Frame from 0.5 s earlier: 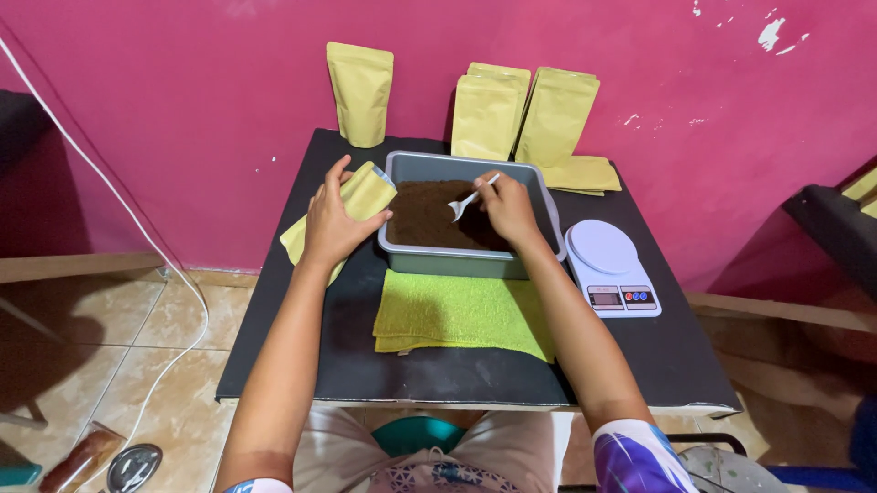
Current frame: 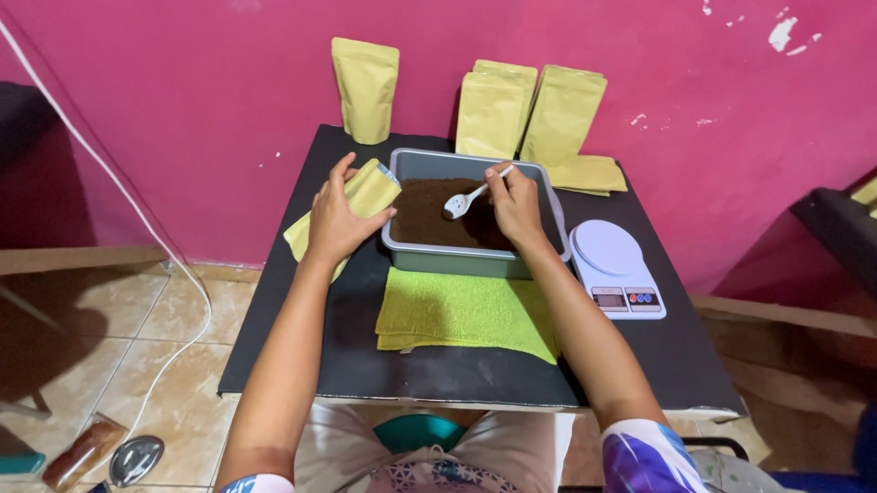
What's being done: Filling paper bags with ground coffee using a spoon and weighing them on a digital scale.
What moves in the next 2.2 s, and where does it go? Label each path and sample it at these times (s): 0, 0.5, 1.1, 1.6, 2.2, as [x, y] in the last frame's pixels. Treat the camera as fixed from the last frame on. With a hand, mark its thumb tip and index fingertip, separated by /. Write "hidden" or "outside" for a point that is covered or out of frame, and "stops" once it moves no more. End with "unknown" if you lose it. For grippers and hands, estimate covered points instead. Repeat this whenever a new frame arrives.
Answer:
yellow paper pouch: [345, 214] [344, 215] [368, 224] stops
left hand: [392, 216]/[351, 157] [389, 216]/[349, 157] [408, 247]/[386, 175] [408, 241]/[387, 175] [414, 249]/[394, 179]
right hand: [490, 174]/[483, 183] [480, 184]/[479, 194] [478, 197]/[473, 202] [483, 185]/[477, 193] [505, 168]/[497, 174]

